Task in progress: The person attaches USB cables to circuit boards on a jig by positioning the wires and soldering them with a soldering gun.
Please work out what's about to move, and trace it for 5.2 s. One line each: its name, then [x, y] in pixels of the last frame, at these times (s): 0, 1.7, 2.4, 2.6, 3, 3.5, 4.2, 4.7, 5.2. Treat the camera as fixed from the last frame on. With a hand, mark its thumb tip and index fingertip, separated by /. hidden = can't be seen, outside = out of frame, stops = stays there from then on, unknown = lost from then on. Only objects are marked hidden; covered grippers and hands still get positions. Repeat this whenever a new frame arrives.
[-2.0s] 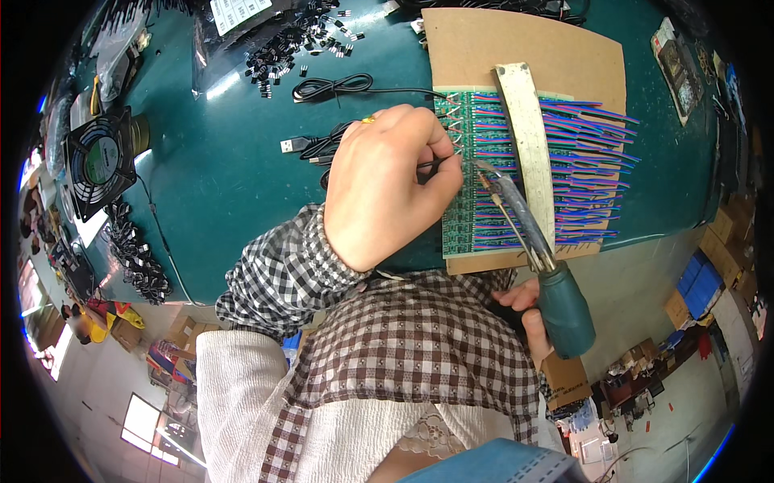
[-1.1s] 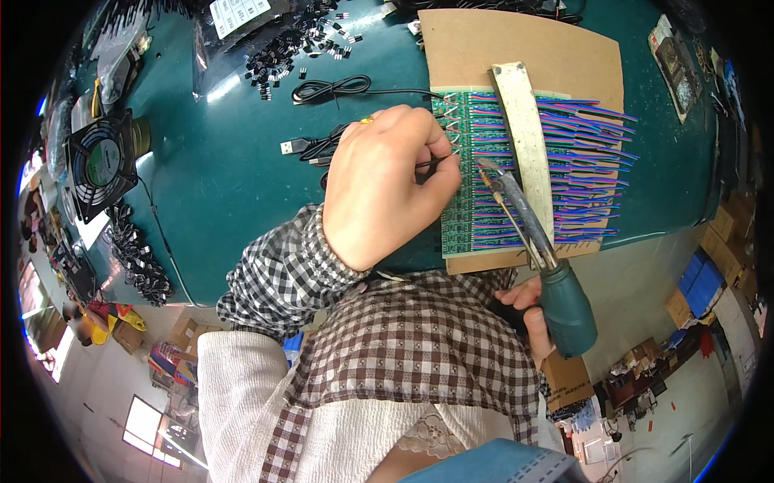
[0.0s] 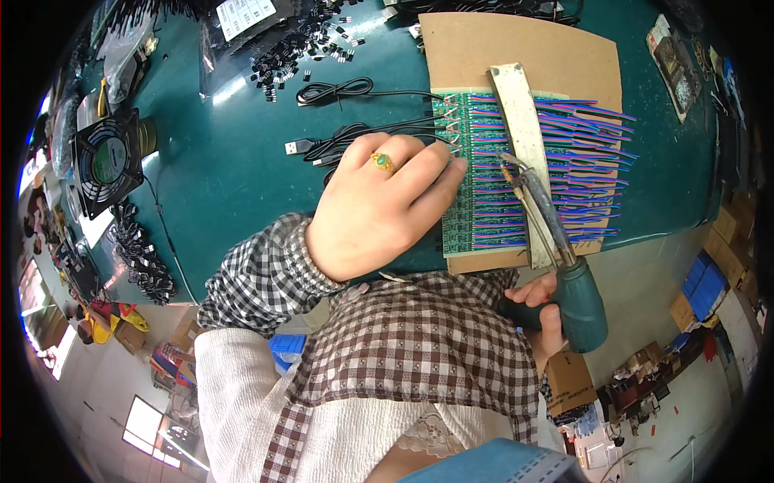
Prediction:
green soldering gun: [572, 272] [613, 283] [589, 281] [582, 281] [561, 280] [554, 275] [551, 273] [558, 277] [560, 277]
black USB cable: hidden [384, 204] [339, 209] stops
left hand: [424, 202]/[450, 164] [438, 181]/[440, 166] stops
right hand: [545, 312]/[540, 279] [592, 326]/[581, 280] [564, 325]/[554, 281] [556, 322]/[541, 287] [535, 317]/[526, 292] [527, 313]/[521, 287] [525, 310]/[519, 286] [528, 316]/[525, 282] [538, 314]/[523, 281]

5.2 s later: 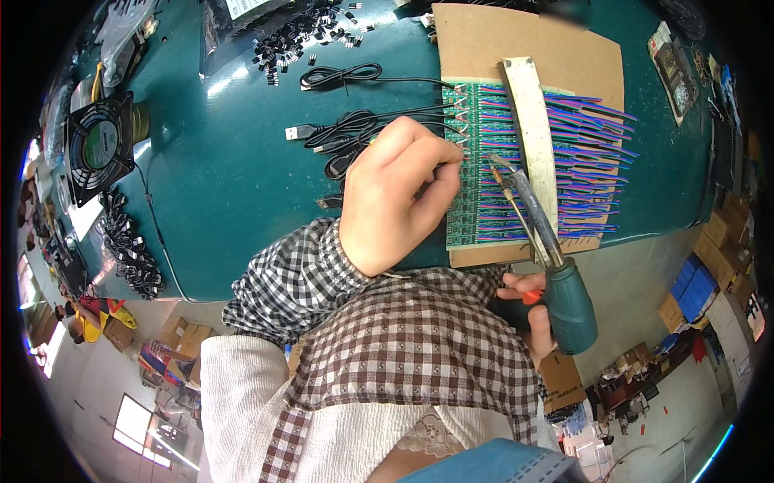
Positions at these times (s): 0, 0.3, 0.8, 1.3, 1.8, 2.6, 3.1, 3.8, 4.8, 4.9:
green soldering gun: [561, 272] [559, 272] [555, 274] [549, 274] [546, 273] [546, 278] [544, 276] [565, 275] [658, 260] [674, 267]
black USB cable: [337, 198] [338, 199] [335, 200] [335, 199] [336, 199] hidden hidden [335, 201] [356, 199] [358, 199]
black USB cable: hidden hidden hidden hidden hidden hidden hidden hidden outside [483, 194]
right hand: [541, 309]/[523, 276] [536, 310]/[521, 286] [530, 314]/[519, 287] [520, 314]/[516, 286] [517, 313]/[518, 278] [508, 315]/[515, 294] [505, 312]/[514, 290] [541, 313]/[532, 285] [637, 296]/[629, 248] [626, 300]/[637, 249]

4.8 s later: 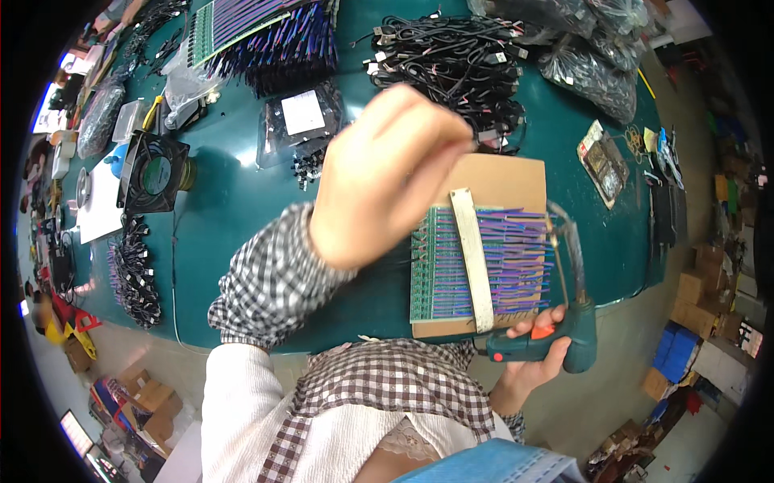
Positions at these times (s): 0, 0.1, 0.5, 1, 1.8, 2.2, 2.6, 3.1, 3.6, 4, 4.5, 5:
green soldering gun: [580, 312] [586, 308] [552, 275] [542, 291] [536, 327] [515, 343] [503, 347] [499, 347] [518, 282] [525, 286] [516, 340] [505, 348]
black USB cable: [469, 142] [424, 263] [433, 311] [424, 327] [406, 271] [406, 267] [408, 267] [407, 264] [406, 314] [410, 317] [410, 267] [410, 268]
left hand: [451, 153]/[456, 141] [454, 231]/[464, 222] [458, 313]/[459, 305] [451, 327]/[455, 322] [414, 267]/[417, 262] [417, 268]/[413, 264] [419, 268]/[412, 264] [419, 266]/[412, 261] [433, 318]/[436, 306] [434, 316]/[436, 305] [419, 266]/[414, 263] [413, 264]/[414, 260]
right hand: [565, 341]/[555, 310] [547, 339]/[554, 305] [480, 303]/[513, 284] [475, 314]/[504, 295] [507, 359]/[511, 323] [494, 373]/[486, 348] [480, 376]/[475, 356] [475, 377]/[474, 358] [453, 313]/[482, 288] [454, 317]/[483, 293] [486, 366]/[492, 337] [475, 374]/[481, 350]

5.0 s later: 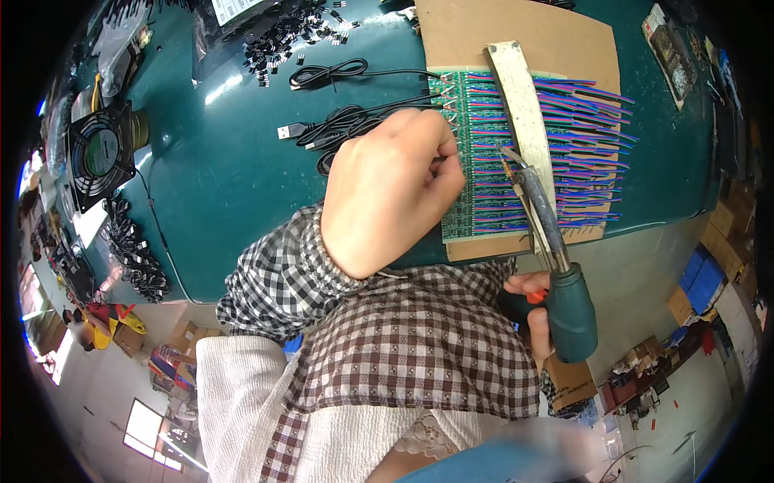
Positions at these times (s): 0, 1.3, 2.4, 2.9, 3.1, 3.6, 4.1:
green soldering gun: [566, 278] [544, 274] stops
right hand: [528, 314]/[534, 274] [505, 312]/[515, 288] [510, 315]/[521, 286] [512, 313]/[523, 284] [510, 313]/[523, 283] [507, 311]/[521, 280] [509, 312]/[519, 289]

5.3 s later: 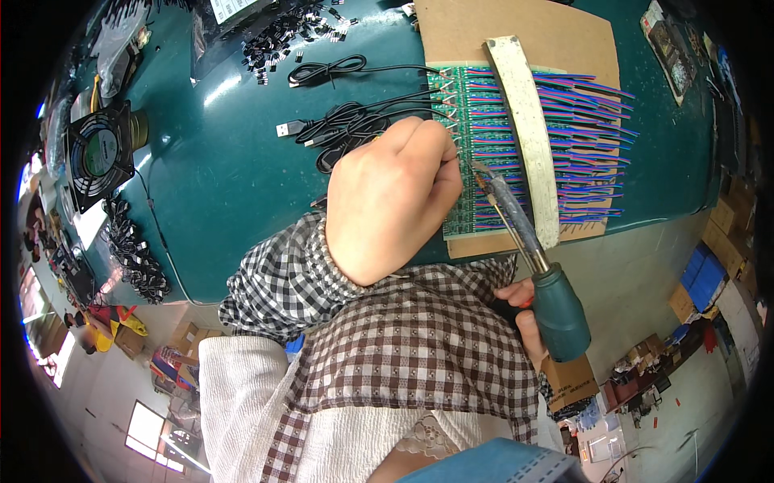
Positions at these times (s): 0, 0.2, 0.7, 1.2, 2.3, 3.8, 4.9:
green soldering gun: [548, 277] [547, 276] [544, 274] [549, 278] [549, 278] [628, 256] [658, 258]
black USB cable: hidden hidden hidden hidden hidden [363, 162] [330, 172]
left hand: [441, 166]/[437, 163] [443, 167]/[437, 163] [444, 166]/[438, 161] [438, 165]/[439, 157] [439, 164]/[438, 157] [355, 189]/[378, 168] unknown
right hand: [508, 315]/[519, 286] [508, 315]/[522, 282] [503, 313]/[518, 286] [508, 314]/[520, 290] [510, 317]/[521, 294] [610, 295]/[598, 252] [643, 293]/[630, 248]

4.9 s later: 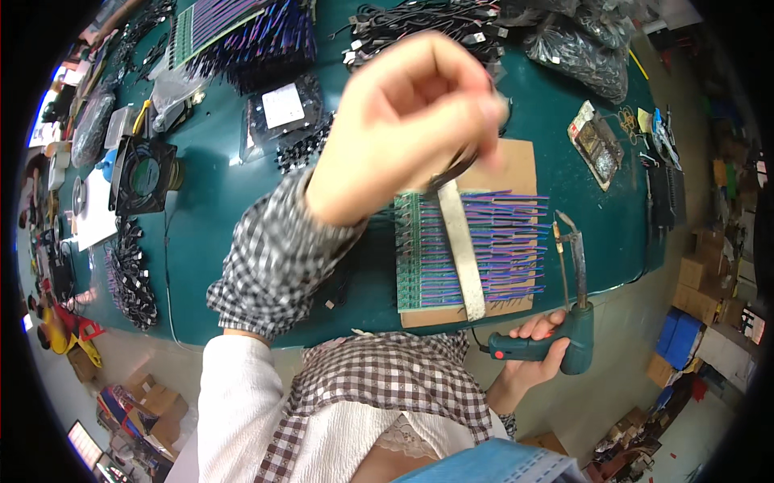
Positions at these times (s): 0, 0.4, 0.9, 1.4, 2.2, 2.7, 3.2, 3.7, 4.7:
green soldering gun: [579, 314] [524, 272] [507, 279] [523, 311] [494, 342] [485, 344] [483, 343] [488, 346] [487, 349]
black USB cable: [457, 169] [394, 298] [346, 288] [379, 277] [385, 267] [386, 267] [387, 268] [386, 267] [390, 278]
left hand: [482, 119]/[476, 101] [428, 301]/[428, 290] [413, 313]/[420, 308] [402, 267]/[402, 260] [401, 263]/[400, 258] [402, 263]/[399, 258] [402, 264]/[399, 259] [403, 264]/[398, 259] [408, 266]/[397, 268]
right hand: [569, 343]/[554, 312] [460, 311]/[483, 281] [440, 302]/[461, 287] [476, 337]/[489, 308] [473, 373]/[465, 351] [452, 374]/[467, 353] [449, 374]/[463, 355] [455, 375]/[466, 353] [455, 379]/[465, 357]

